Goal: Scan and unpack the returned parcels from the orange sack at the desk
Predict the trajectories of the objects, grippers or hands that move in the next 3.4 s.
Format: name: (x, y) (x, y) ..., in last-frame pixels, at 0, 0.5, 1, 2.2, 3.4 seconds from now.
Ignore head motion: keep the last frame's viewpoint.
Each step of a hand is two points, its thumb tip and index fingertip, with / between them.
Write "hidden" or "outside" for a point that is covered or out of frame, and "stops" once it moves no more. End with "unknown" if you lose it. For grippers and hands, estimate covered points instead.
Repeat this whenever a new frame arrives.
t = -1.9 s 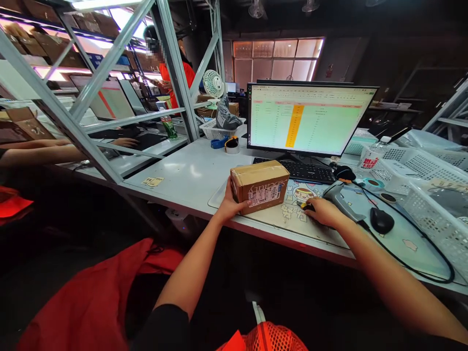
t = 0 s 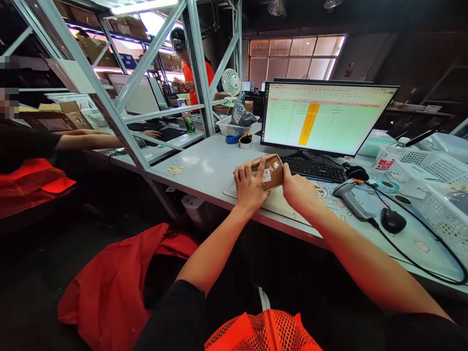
small brown cardboard box: (266, 174) (269, 183) (268, 189) (270, 184) (268, 183)
black and yellow utility knife: (298, 178) (290, 167) (277, 157) (327, 205) (327, 205)
left hand: (267, 187)/(267, 158) (256, 196)/(239, 165) (249, 200)/(241, 169) (279, 181)/(274, 180) (276, 197)/(268, 194)
right hand: (289, 181)/(286, 167) (289, 170)/(283, 165) (251, 168)/(252, 170) (276, 168)/(275, 161) (272, 160)/(276, 168)

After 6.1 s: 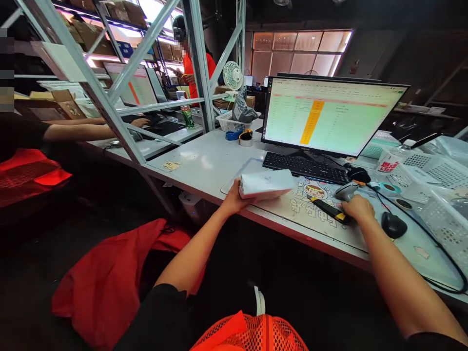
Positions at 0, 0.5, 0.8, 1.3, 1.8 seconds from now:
white product box with lettering: (266, 184) (276, 204) (273, 186) (266, 180) (267, 180)
grey barcode scanner: (350, 196) (335, 179) (341, 181) (350, 193) (359, 205)
left hand: (254, 199)/(247, 182) (254, 202)/(262, 196) (257, 195)/(249, 176) (259, 188)/(249, 177) (259, 189)/(249, 178)
right hand: (340, 203)/(352, 202) (331, 191)/(344, 191) (339, 191)/(343, 192) (335, 181)/(342, 178) (319, 178)/(319, 177)

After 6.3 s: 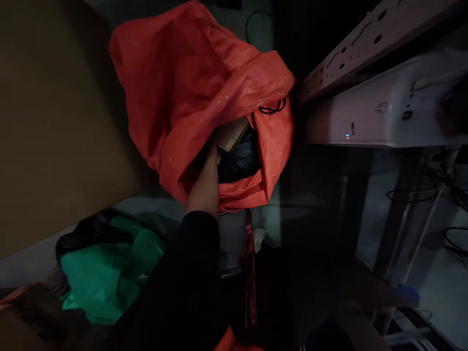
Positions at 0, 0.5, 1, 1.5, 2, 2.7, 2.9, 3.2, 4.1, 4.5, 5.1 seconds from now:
taped brown cardboard box with label: hidden (244, 174) (343, 328) hidden hidden hidden hidden hidden hidden hidden hidden

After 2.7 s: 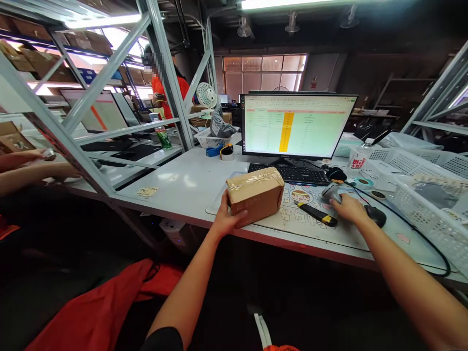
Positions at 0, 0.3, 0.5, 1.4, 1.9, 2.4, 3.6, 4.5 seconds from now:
black and yellow utility knife: (316, 213) (316, 213) (316, 213) (314, 212) (308, 211) (282, 220) (311, 213) (275, 185)
taped brown cardboard box with label: (255, 196) (253, 195) (253, 194) (256, 195) (242, 189) (244, 199) (258, 201) (260, 207)
left hand: (249, 211)/(232, 187) (245, 207)/(234, 190) (244, 206)/(234, 194) (246, 209)/(232, 188) (237, 207)/(236, 180) (244, 216)/(247, 192) (245, 224)/(241, 204) (245, 226)/(238, 195)
right hand: (330, 199)/(338, 199) (326, 186)/(336, 185) (308, 180)/(308, 177) (299, 205)/(302, 198) (300, 197)/(293, 192) (272, 201)/(268, 190) (292, 189)/(294, 198) (241, 193)/(240, 193)

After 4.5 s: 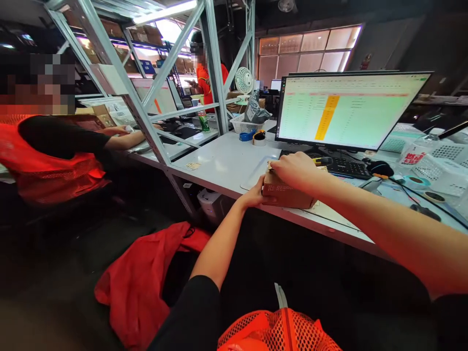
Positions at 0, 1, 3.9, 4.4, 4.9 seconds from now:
black and yellow utility knife: (316, 161) (360, 208) stops
taped brown cardboard box with label: (290, 187) (295, 182) (374, 304) hidden hidden
left hand: (276, 201)/(270, 175) (300, 186)/(295, 177) unknown
right hand: (278, 169)/(276, 170) (321, 161)/(317, 157) outside unknown

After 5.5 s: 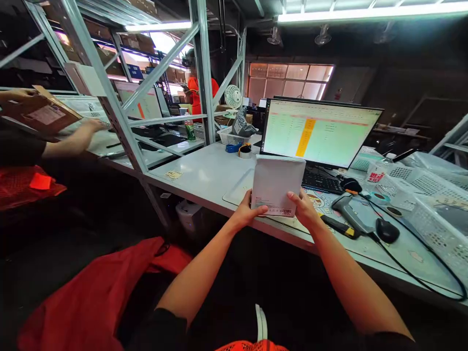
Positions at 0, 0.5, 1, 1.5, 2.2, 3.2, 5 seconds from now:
grey barcode scanner: (350, 212) (344, 208) (316, 203) (339, 205) (317, 200) (344, 213) (344, 213)
plain white product box: (277, 185) (268, 175) (271, 177) (265, 176) (274, 175) (264, 183) (264, 185)
left hand: (266, 204)/(258, 190) (267, 188)/(256, 184) (269, 190)/(259, 186) (254, 194)/(242, 179) (268, 187)/(256, 181) (255, 193)/(243, 175) (253, 199)/(245, 185)
right hand: (289, 192)/(284, 182) (340, 215)/(353, 213) (318, 215)/(320, 214) (338, 212)/(344, 210) (318, 211)/(318, 208) (377, 221)/(383, 214) unknown

